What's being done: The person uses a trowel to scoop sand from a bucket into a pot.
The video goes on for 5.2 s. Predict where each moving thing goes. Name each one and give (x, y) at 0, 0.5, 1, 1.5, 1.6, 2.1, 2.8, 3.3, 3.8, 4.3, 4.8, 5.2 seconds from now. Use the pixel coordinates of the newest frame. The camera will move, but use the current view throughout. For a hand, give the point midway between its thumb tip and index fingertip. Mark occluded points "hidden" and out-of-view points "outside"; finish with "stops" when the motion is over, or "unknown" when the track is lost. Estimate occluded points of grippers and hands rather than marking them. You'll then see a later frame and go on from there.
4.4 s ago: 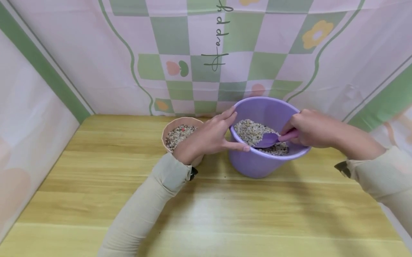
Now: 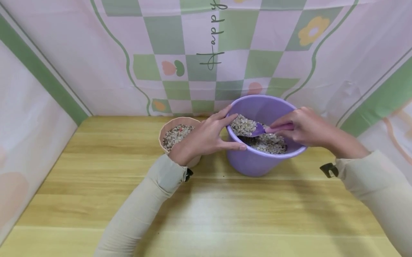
purple trowel with pink handle: (266, 130) (266, 129) (268, 129) (270, 127) (270, 127) (271, 126) (277, 126) (281, 126) (283, 124) (276, 124) (263, 127) (245, 130)
right hand: (280, 134) (281, 132) (281, 132) (286, 130) (285, 130) (286, 130) (296, 130) (303, 132) (306, 130) (300, 130) (284, 134) (264, 136)

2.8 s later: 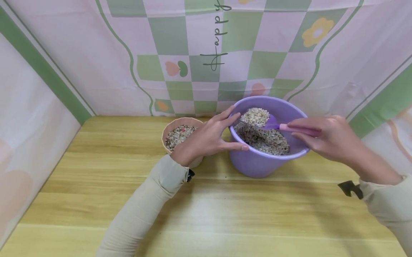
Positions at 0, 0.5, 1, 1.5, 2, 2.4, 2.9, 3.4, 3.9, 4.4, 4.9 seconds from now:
purple trowel with pink handle: (280, 127) (284, 127) (286, 126) (279, 125) (266, 128) (248, 130) (230, 133) (222, 136) (219, 135) (216, 135) (215, 134)
left hand: (252, 130) (251, 130) (246, 129) (230, 126) (210, 129) (200, 136) (195, 137) (192, 138) stops
right hand: (300, 132) (307, 133) (310, 132) (304, 131) (288, 135) (267, 137) (246, 138) (238, 140) (234, 139) stops

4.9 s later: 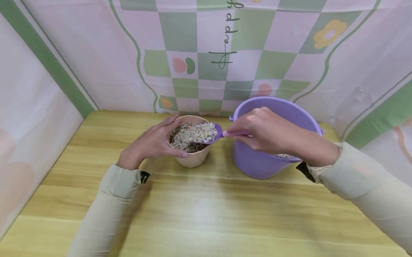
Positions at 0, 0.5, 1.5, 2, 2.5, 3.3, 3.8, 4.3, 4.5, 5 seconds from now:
purple trowel with pink handle: (223, 133) (223, 134) (227, 125) (234, 120) (257, 114) (293, 124) (299, 134) (305, 140) stops
left hand: (195, 136) (194, 136) (195, 136) (195, 136) (196, 137) (207, 133) (228, 132) (250, 132) (253, 131) (258, 130)
right hand: (239, 139) (243, 137) (246, 129) (252, 126) (275, 121) (312, 130) (319, 139) (319, 145) stops

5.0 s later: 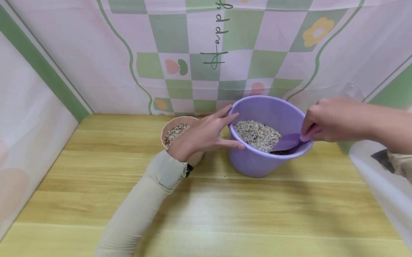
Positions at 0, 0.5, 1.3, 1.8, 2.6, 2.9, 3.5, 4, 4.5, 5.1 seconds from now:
purple trowel with pink handle: (300, 138) (298, 138) (290, 139) (287, 140) (288, 139) (283, 139) (279, 139) (278, 138) (274, 135) (272, 135)
right hand: (313, 141) (310, 141) (301, 143) (298, 143) (298, 143) (294, 143) (293, 141) (293, 141) (288, 139) (287, 138)

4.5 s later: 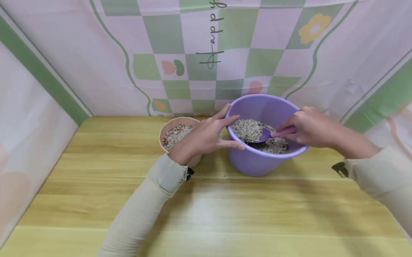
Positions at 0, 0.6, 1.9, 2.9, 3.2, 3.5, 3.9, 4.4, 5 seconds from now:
purple trowel with pink handle: (272, 134) (270, 133) (269, 129) (270, 127) (270, 127) (271, 127) (272, 126) (276, 126) (284, 126)
right hand: (286, 138) (285, 137) (284, 134) (283, 131) (285, 130) (283, 129) (287, 130) (293, 132) (305, 132)

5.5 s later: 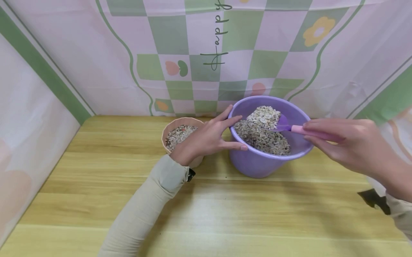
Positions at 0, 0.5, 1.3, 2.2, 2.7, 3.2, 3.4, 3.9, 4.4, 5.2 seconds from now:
purple trowel with pink handle: (292, 128) (287, 129) (269, 131) (243, 132) (231, 133) (221, 134) (218, 134) (211, 135) (206, 135) (206, 134)
left hand: (254, 131) (248, 130) (224, 128) (198, 137) (191, 137) (189, 138) unknown
right hand: (315, 134) (312, 135) (293, 139) (260, 140) (247, 138) (235, 139) (232, 139) (226, 139) (220, 141) (224, 139)

